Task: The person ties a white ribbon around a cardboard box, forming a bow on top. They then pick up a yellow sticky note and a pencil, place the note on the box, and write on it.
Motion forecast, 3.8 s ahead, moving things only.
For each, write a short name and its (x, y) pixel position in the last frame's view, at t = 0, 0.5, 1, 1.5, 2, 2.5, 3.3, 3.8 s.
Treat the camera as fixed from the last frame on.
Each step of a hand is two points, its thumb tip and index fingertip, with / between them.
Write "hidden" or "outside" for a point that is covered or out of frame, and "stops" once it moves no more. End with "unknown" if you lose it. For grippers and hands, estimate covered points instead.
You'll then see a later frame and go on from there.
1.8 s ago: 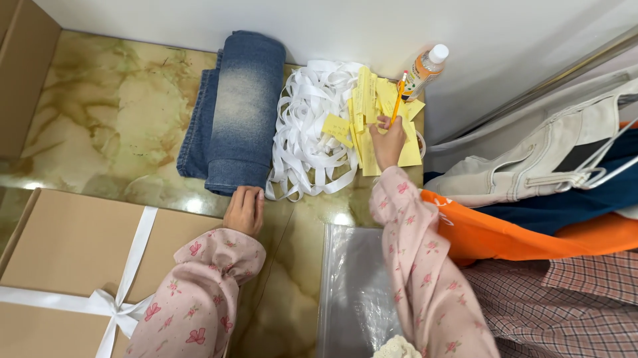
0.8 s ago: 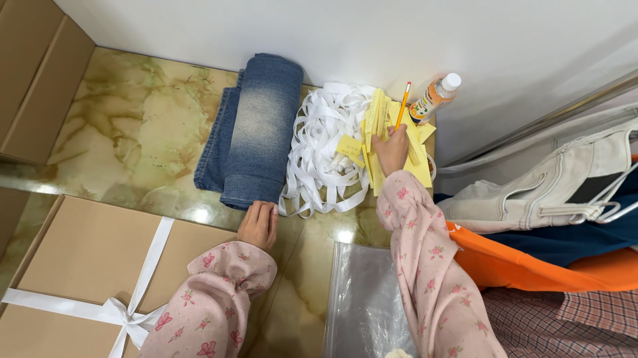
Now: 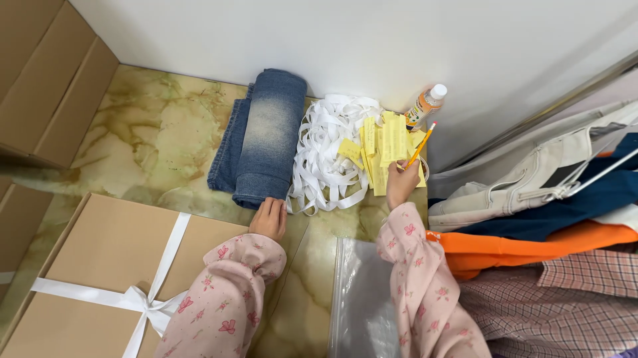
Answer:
yellow pencil with eraser: (421, 146) (411, 115) (399, 108) (433, 112) (430, 130) (428, 206) (220, 286) (193, 294)
yellow sticky note pad: hidden hidden hidden (391, 113) (377, 131) (362, 193) (179, 254) (151, 289)
yellow note with handwriting: (395, 139) (387, 171) (387, 171) hidden hidden hidden hidden hidden
left hand: (285, 204)/(283, 205) (285, 204)/(285, 205) (285, 203)/(285, 205) (286, 203)/(286, 204) (287, 204)/(286, 204) (290, 212)/(285, 212) (170, 258)/(169, 243) (140, 267)/(146, 257)
right hand: (395, 164)/(404, 166) (394, 144)/(404, 141) (396, 138)/(399, 130) (403, 126)/(415, 130) (397, 135)/(411, 152) (386, 203)/(402, 227) (183, 283)/(210, 301) (156, 287)/(183, 301)

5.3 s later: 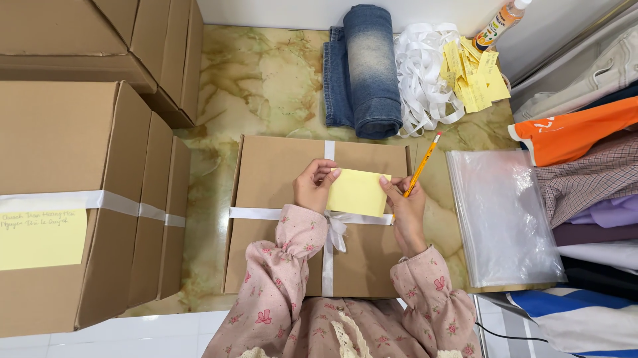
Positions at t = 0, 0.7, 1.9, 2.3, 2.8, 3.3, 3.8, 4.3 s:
left hand: (337, 170)/(334, 164) (339, 174)/(330, 167) (337, 170)/(329, 160) (337, 175)/(329, 161) (332, 172)/(327, 161) (332, 171)/(322, 179) (335, 174)/(324, 178) (338, 185)/(326, 170)

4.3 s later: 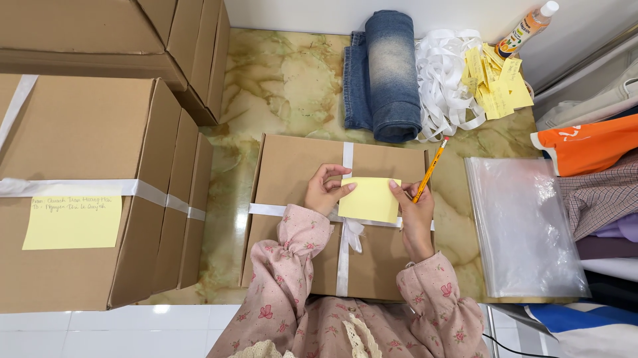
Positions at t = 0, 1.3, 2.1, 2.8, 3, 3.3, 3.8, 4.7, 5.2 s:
yellow pencil with eraser: (429, 174) (427, 176) (419, 180) (421, 185) (427, 188) (425, 195) (427, 191) (430, 168) (394, 164)
yellow sticky note pad: (370, 199) (367, 199) (366, 203) (370, 203) (369, 195) (371, 202) (376, 198) (381, 188) (379, 190)
left hand: (355, 185)/(343, 170) (346, 174)/(338, 165) (347, 180)/(338, 172) (345, 180)/(343, 181) (341, 178)/(340, 181) (346, 183)/(347, 184) (342, 182)/(347, 185) (358, 196)/(363, 185) (358, 198)/(360, 181)
right hand: (393, 181)/(413, 193) (391, 183)/(413, 195) (388, 188)/(406, 199) (396, 188)/(409, 204) (403, 193)/(412, 210) (396, 198)/(411, 215) (398, 193)/(411, 208) (407, 177)/(418, 193) (372, 155)/(371, 163)

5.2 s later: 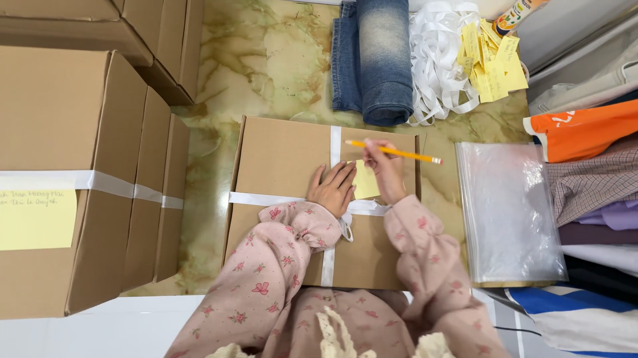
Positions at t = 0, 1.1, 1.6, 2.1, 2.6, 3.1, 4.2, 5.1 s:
yellow pencil with eraser: (394, 152) (407, 170) (401, 167) (411, 168) (408, 167) (403, 167) stops
left hand: (354, 188)/(356, 169) (358, 189)/(352, 162) (359, 190)/(348, 157) (356, 187)/(355, 168) (356, 186)/(355, 163) (357, 188)/(346, 155) stops
right hand: (370, 142)/(369, 151) (360, 154)/(369, 163) (362, 157)/(368, 167) (369, 154)/(376, 164) (366, 156)/(373, 164) (362, 158)/(368, 167) (363, 160)/(369, 169) (367, 161)/(372, 169)

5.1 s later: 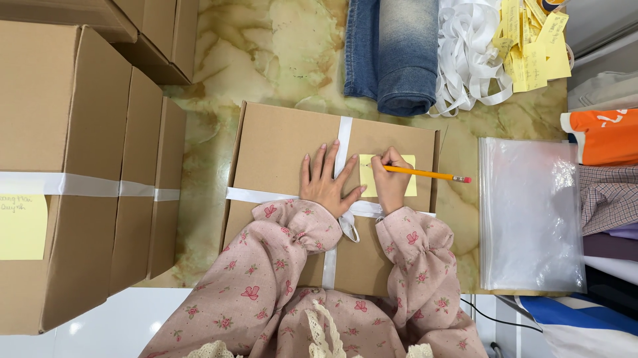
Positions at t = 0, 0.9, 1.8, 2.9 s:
yellow pencil with eraser: (419, 173) (425, 174) (436, 171) (439, 175)
right hand: (377, 159)/(383, 169) (380, 160)/(386, 167) (386, 154)/(395, 163) (394, 147)/(406, 160)

